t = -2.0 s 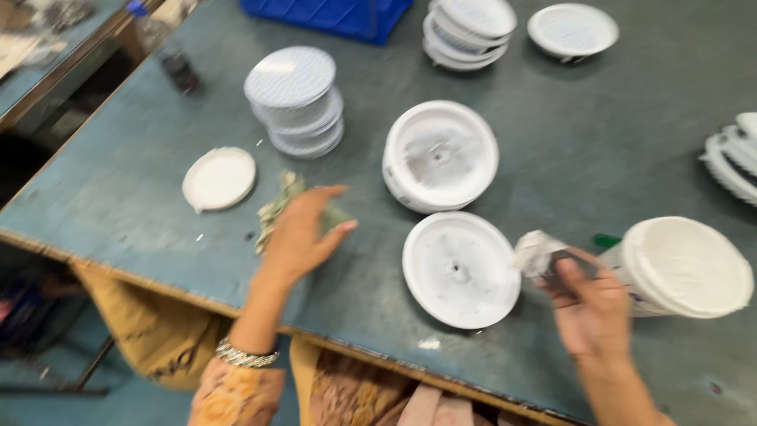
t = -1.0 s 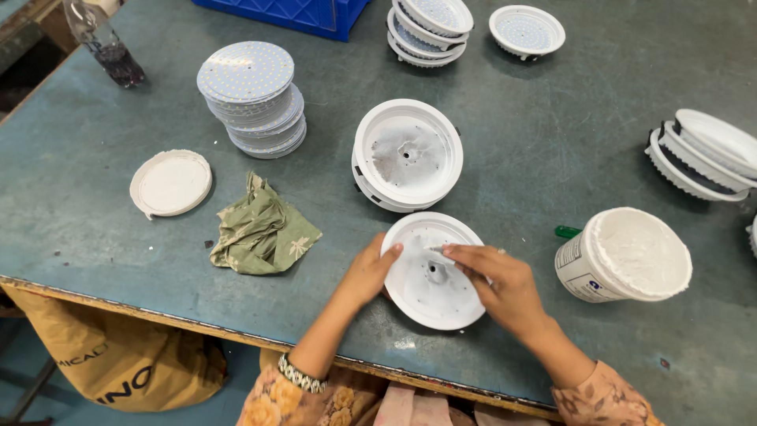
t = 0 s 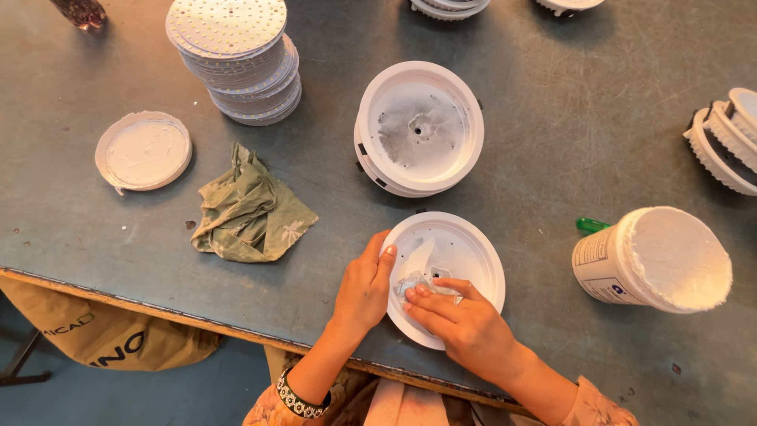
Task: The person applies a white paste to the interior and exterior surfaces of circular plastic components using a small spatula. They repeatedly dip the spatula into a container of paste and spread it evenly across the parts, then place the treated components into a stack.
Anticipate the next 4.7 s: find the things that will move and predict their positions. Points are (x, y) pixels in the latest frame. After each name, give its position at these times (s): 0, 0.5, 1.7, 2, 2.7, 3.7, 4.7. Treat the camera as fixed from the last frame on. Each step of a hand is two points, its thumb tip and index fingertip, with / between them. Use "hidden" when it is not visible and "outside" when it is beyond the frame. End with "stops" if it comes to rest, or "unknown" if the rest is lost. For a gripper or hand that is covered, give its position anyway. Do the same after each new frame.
small metal spatula: (419, 289) (451, 271) (440, 287) (440, 267) (460, 283) (433, 282) (404, 291)
round white plastic housing: (441, 279) (443, 304) stops
left hand: (389, 247)/(397, 235) (402, 255)/(411, 248) (400, 258)/(409, 249) (401, 258)/(410, 247) (400, 258)/(411, 247) (397, 257)/(409, 247) (395, 256)/(407, 247)
right hand: (431, 319)/(409, 303) (471, 290)/(451, 276) (463, 308)/(435, 290) (462, 283)/(439, 266) (482, 303)/(465, 287) (455, 301)/(434, 283) (431, 306)/(404, 294)

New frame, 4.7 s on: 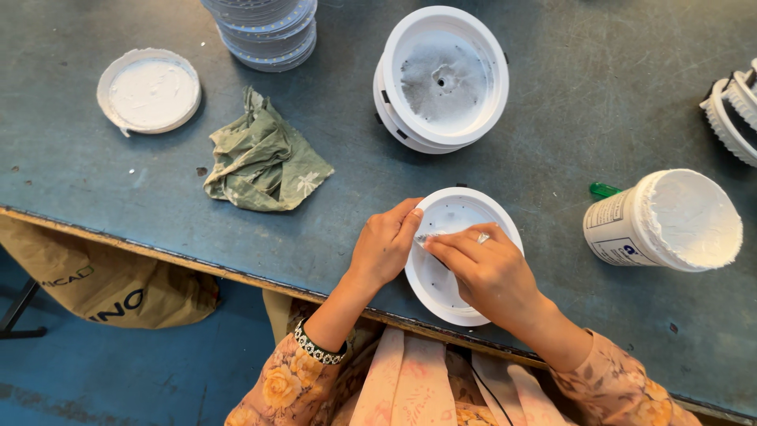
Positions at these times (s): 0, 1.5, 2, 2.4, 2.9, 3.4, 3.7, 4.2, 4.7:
small metal spatula: (428, 241) (701, 224) (696, 239) (712, 245) (753, 192) (475, 221) (446, 216) (437, 211) (450, 231)
round white plastic housing: (462, 256) (472, 245) (475, 245) (475, 245) (463, 246) (457, 245) (456, 247) stops
left hand: (416, 208)/(427, 201) (408, 215)/(407, 202) (411, 215)/(411, 204) (412, 215)/(411, 204) (411, 188)/(413, 178) (424, 194)/(434, 184) stops
right hand: (454, 257)/(429, 244) (699, 218)/(687, 208) (706, 240)/(692, 224) (730, 248)/(716, 230) outside/(743, 183) (491, 243)/(475, 226) (471, 232)/(448, 216) (467, 228)/(443, 212) (474, 247)/(450, 231)

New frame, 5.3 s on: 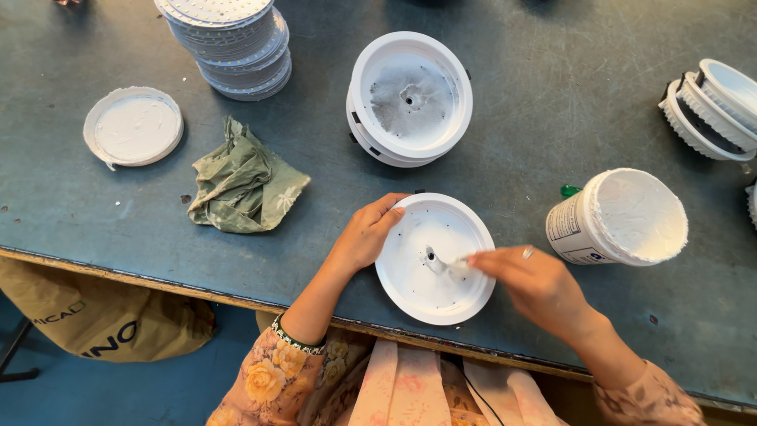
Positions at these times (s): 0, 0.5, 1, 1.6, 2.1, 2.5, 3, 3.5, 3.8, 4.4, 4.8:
small metal spatula: (466, 263) (493, 233) (458, 222) (439, 222) (430, 254) (448, 228) (462, 217) (462, 208) (472, 238) (463, 249) (447, 251)
round white plastic housing: (434, 258) (458, 241) stops
left hand: (397, 210)/(409, 199) (368, 235)/(365, 216) (413, 214)/(416, 200) (406, 211)/(413, 199) stops
right hand: (498, 270)/(474, 258) (508, 243)/(498, 224) (477, 242)/(463, 224) (463, 241)/(445, 222) (462, 271)/(434, 254) (477, 250)/(450, 234) (476, 247)/(459, 222) (484, 225)/(466, 207) (498, 261)/(475, 242) (492, 266)/(468, 252) (471, 275)/(450, 255)

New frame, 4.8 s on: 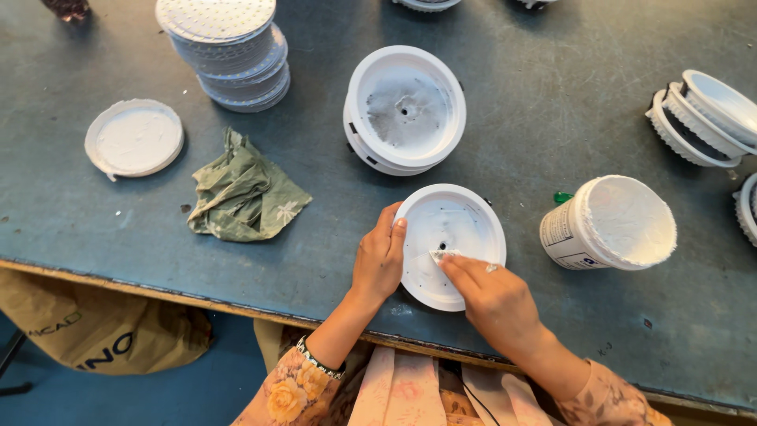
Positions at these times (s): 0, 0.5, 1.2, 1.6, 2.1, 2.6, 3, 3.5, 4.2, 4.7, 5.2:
small metal spatula: (444, 257) (452, 224) (420, 239) (436, 215) (495, 241) (507, 244) (496, 238) (500, 237) (472, 292) (434, 298) (437, 314)
round flat LED board: (215, 12) (215, 12) (215, 12) (215, 12) (215, 12) (215, 12) (215, 8) outside (452, 284) (413, 288) (390, 292)
left hand: (399, 218)/(405, 205) (400, 218)/(406, 207) (397, 218)/(403, 206) (398, 217)/(405, 206) (398, 214)/(400, 203) (258, 124)/(213, 98) (276, 20)/outside outside (384, 256)/(423, 206) (342, 249)/(404, 217) (294, 249)/(352, 214)
right hand: (467, 280)/(446, 261) (477, 240)/(459, 224) (438, 264)/(421, 240) (465, 227)/(442, 214) (520, 263)/(511, 243) (518, 247)/(518, 236) (512, 237)/(507, 225) (524, 245)/(517, 234) (498, 317)/(493, 299) (457, 334)/(440, 318) (475, 341)/(459, 332)

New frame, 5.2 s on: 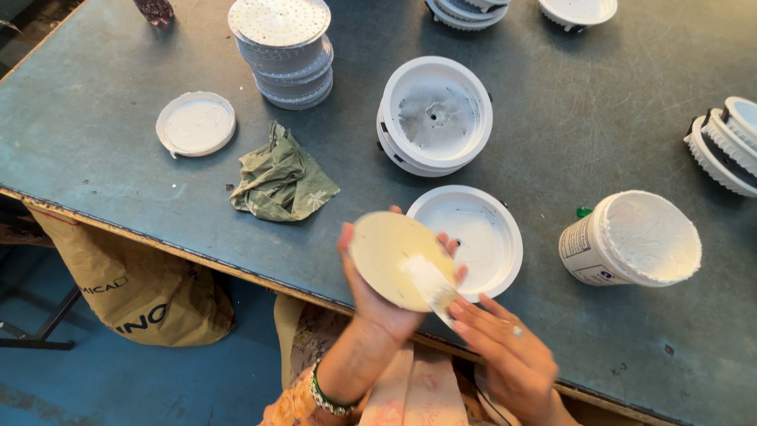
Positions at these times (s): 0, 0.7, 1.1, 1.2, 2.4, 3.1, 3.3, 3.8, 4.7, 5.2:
small metal spatula: (447, 302) (722, 239) (664, 223) (674, 217) (636, 231) (714, 227) (665, 240) (646, 246) (745, 224) (594, 250)
round flat LED board: (402, 262) (430, 241) (391, 250) (395, 248) (373, 251) (434, 237) (437, 244) (401, 244) (549, 259) (536, 256)
left hand: (323, 223)/(379, 199) (321, 232)/(366, 195) (310, 240)/(339, 204) (308, 237)/(342, 200) (282, 252)/(326, 209) (311, 234)/(378, 198) (309, 237)/(386, 198) (293, 239)/(355, 204) (440, 228)/(505, 217) (448, 221)/(518, 212)
right hand: (482, 334)/(467, 321) (738, 252)/(736, 229) (672, 231)/(664, 223) (683, 227)/(670, 215) (636, 246)/(622, 236) (724, 231)/(702, 216) (679, 247)/(646, 234) (679, 256)/(632, 244) outside (633, 269)/(614, 248)

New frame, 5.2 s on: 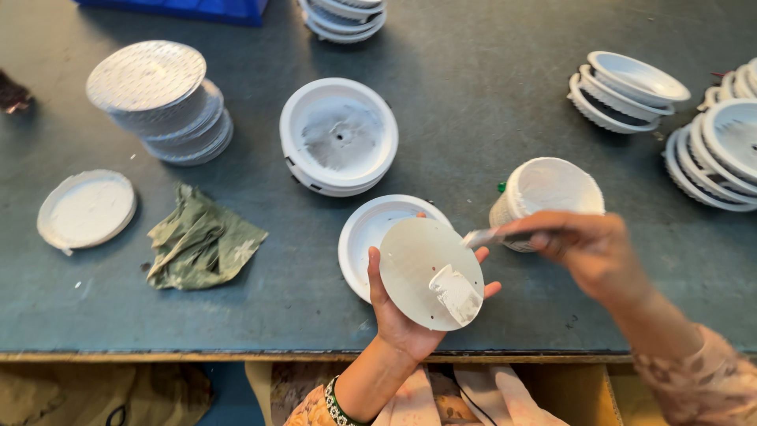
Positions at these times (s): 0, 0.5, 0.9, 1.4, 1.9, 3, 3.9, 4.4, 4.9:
small metal spatula: (503, 234) (413, 291) (414, 307) (404, 300) (415, 285) (411, 290) (426, 243) (428, 249) (416, 255)
round flat LED board: (431, 273) (387, 277) (374, 276) (385, 279) (387, 278) (386, 271) (401, 286) (402, 289) (397, 283)
left hand: (365, 248)/(430, 218) (319, 265)/(374, 218) (307, 265)/(356, 221) (329, 259)/(379, 220) (329, 257)/(382, 218) (334, 252)/(371, 216) (362, 283)/(385, 223) (401, 325)/(380, 221) (394, 307)/(370, 220)
right hand: (539, 242)/(518, 228) (446, 319)/(427, 300) (460, 347)/(433, 323) (434, 316)/(419, 310) (445, 295)/(432, 286) (442, 295)/(427, 289) (440, 250)/(431, 233) (439, 254)/(433, 238) (421, 263)/(414, 246)

